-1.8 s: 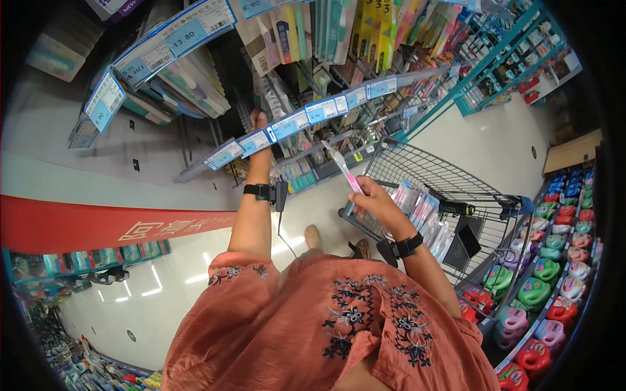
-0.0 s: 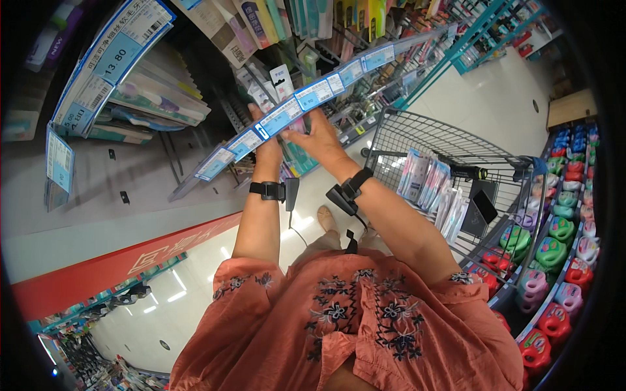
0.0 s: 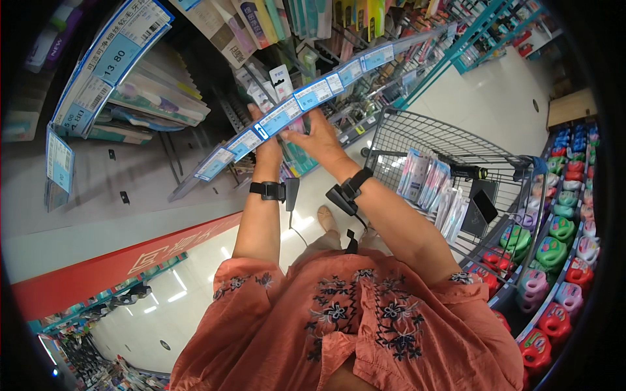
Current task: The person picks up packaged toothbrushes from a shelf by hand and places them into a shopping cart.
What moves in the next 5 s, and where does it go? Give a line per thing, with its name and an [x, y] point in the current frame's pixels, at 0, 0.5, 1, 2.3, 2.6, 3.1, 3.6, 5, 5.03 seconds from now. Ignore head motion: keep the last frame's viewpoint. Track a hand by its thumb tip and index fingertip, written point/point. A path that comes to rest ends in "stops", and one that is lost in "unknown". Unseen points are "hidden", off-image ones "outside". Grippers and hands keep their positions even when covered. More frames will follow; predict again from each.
pink toothbrush pack: [288, 99] [287, 102] [288, 118] [323, 164] [361, 164] [403, 171] [391, 189] hidden hidden
bunch of white and teal toothbrush packs: [263, 97] [263, 94] [264, 91] [326, 159] [371, 165] [406, 167] [395, 183] [390, 162] [390, 162]
left hand: [250, 108]/[269, 97] [251, 104]/[269, 97] [246, 99]/[250, 89] [278, 127]/[292, 120] [361, 137]/[351, 127] [416, 147]/[404, 143] [406, 171]/[391, 167] [280, 154]/[277, 151] [276, 149]/[272, 145]
right hand: [285, 134]/[298, 105] [281, 135]/[291, 109] [281, 134]/[290, 109] [314, 176]/[319, 162] [354, 171]/[353, 166] [403, 166]/[404, 161] [391, 187]/[394, 185] [367, 155]/[361, 152] [361, 154]/[355, 149]

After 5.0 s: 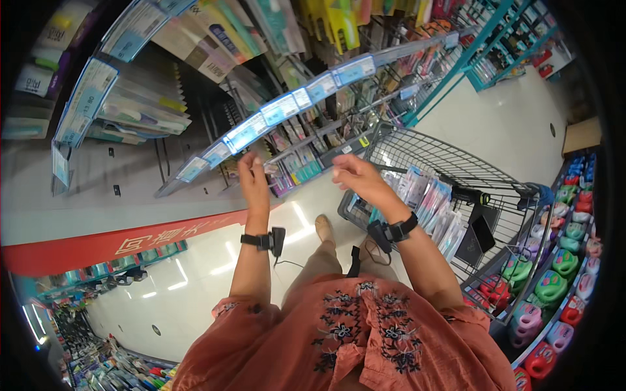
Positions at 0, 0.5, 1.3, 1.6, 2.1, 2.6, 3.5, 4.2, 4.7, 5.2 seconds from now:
bunch of white and teal toothbrush packs: hidden [268, 95] [246, 95] [242, 95] [249, 105] [249, 107] [251, 107] [247, 105] [248, 107] [247, 111]
left hand: [259, 159]/[257, 154] [232, 92]/[237, 87] [209, 86]/[217, 81] [214, 87]/[221, 82] [225, 92]/[234, 85] [243, 108]/[230, 93] [226, 98]/[243, 92] [247, 111]/[226, 92] [240, 105]/[230, 93] [236, 104]/[240, 97]
right hand: [339, 170]/[337, 164] [296, 149]/[305, 133] [245, 120]/[263, 86] [235, 113]/[253, 82] [245, 126]/[257, 105] [242, 127]/[261, 101] [244, 128]/[267, 92] [251, 120]/[264, 102] [252, 127]/[262, 102] [244, 126]/[253, 117]

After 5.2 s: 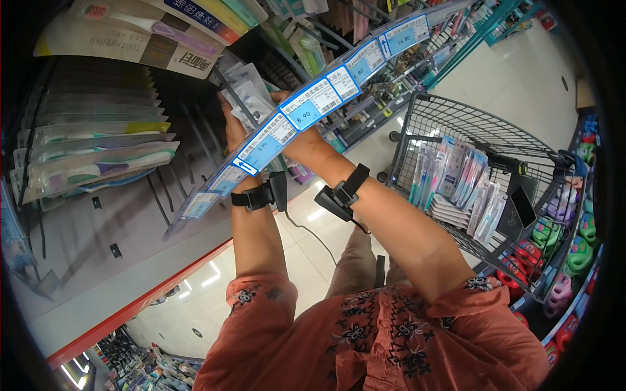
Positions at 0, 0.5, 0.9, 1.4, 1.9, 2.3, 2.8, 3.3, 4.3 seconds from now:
bunch of white and teal toothbrush packs: [252, 102] [251, 101] [254, 102] [281, 126] [320, 168] [439, 173] [443, 172] [425, 173] [424, 177]
left hand: [238, 98]/[241, 87] [253, 105]/[224, 92] [241, 107]/[233, 94] [264, 131]/[262, 118] [275, 155]/[282, 137] [399, 142]/[404, 139] [435, 151]/[417, 146] [419, 171]/[403, 164] [203, 99]/[211, 88]
right hand: [255, 126]/[263, 111] [257, 127]/[262, 115] [257, 129]/[262, 113] [281, 157]/[286, 118] [314, 188]/[323, 157] [423, 155]/[405, 143] [436, 158]/[427, 155] [413, 166]/[426, 168] [352, 141]/[353, 128]

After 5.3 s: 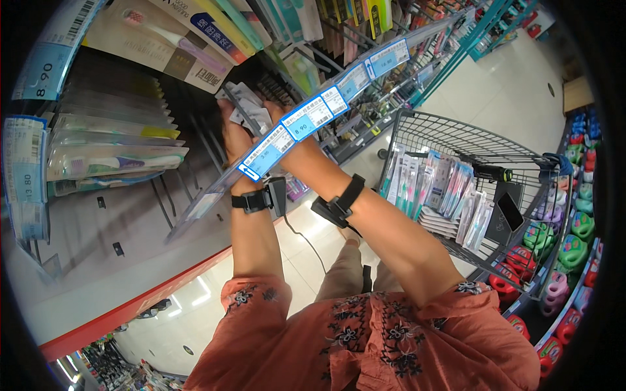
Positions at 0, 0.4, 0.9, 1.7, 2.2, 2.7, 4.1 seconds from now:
small bunch of white and teal toothbrush packs: [250, 110] [259, 121] [261, 122] [275, 143] [308, 189] [369, 192] [428, 193]
left hand: [218, 101]/[250, 93] [227, 117]/[252, 102] [238, 117]/[251, 111] [237, 118]/[241, 110] [238, 116]/[242, 112] [241, 120]/[250, 115] [337, 208]/[336, 203]
right hand: [258, 138]/[269, 97] [267, 156]/[274, 116] [256, 157]/[264, 132] [275, 161]/[274, 137] [302, 195]/[293, 169] [363, 189]/[357, 181] [423, 186]/[423, 187]

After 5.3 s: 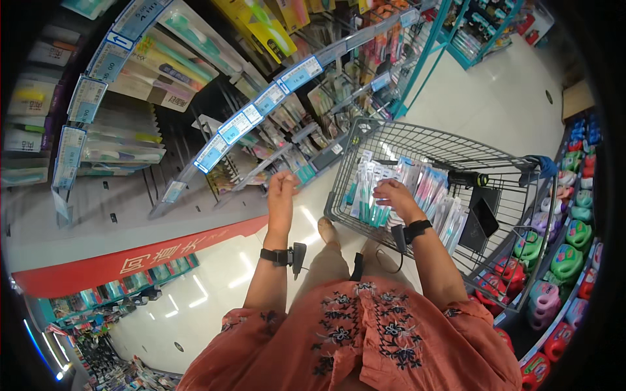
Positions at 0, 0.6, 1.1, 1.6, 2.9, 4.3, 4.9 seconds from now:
green and blue toothbrush twin pack: hidden hidden hidden hidden [277, 115] [335, 152] [354, 161]
left hand: [290, 176]/[291, 172] [242, 101]/[234, 99] [239, 81]/[230, 77] [242, 93]/[233, 87] [258, 110]/[236, 97] [325, 187]/[329, 180] [303, 151]/[308, 143]
right hand: [380, 186]/[378, 184] [346, 178]/[345, 177] [307, 135]/[311, 124] [278, 120]/[282, 105] [270, 130]/[288, 103] [323, 157]/[335, 155] [356, 164]/[355, 161]

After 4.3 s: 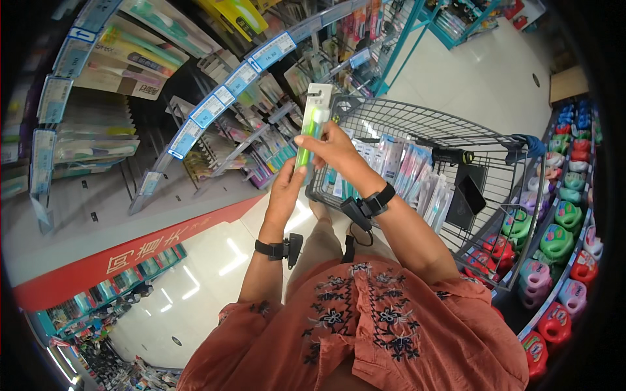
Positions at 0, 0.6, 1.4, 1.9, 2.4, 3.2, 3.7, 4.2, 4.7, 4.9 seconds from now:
green and blue toothbrush twin pack: [311, 132] [332, 140] [343, 138] [326, 133] [324, 135] [307, 107] [307, 101] stops
left hand: [303, 168]/[307, 160] [277, 131]/[283, 123] [257, 82]/[263, 79] stops
right hand: [299, 137]/[311, 134] [334, 142]/[332, 140] [346, 140]/[343, 138] [325, 137]/[327, 135] [322, 138]/[324, 135] [310, 113]/[321, 104] [310, 104]/[321, 95] stops

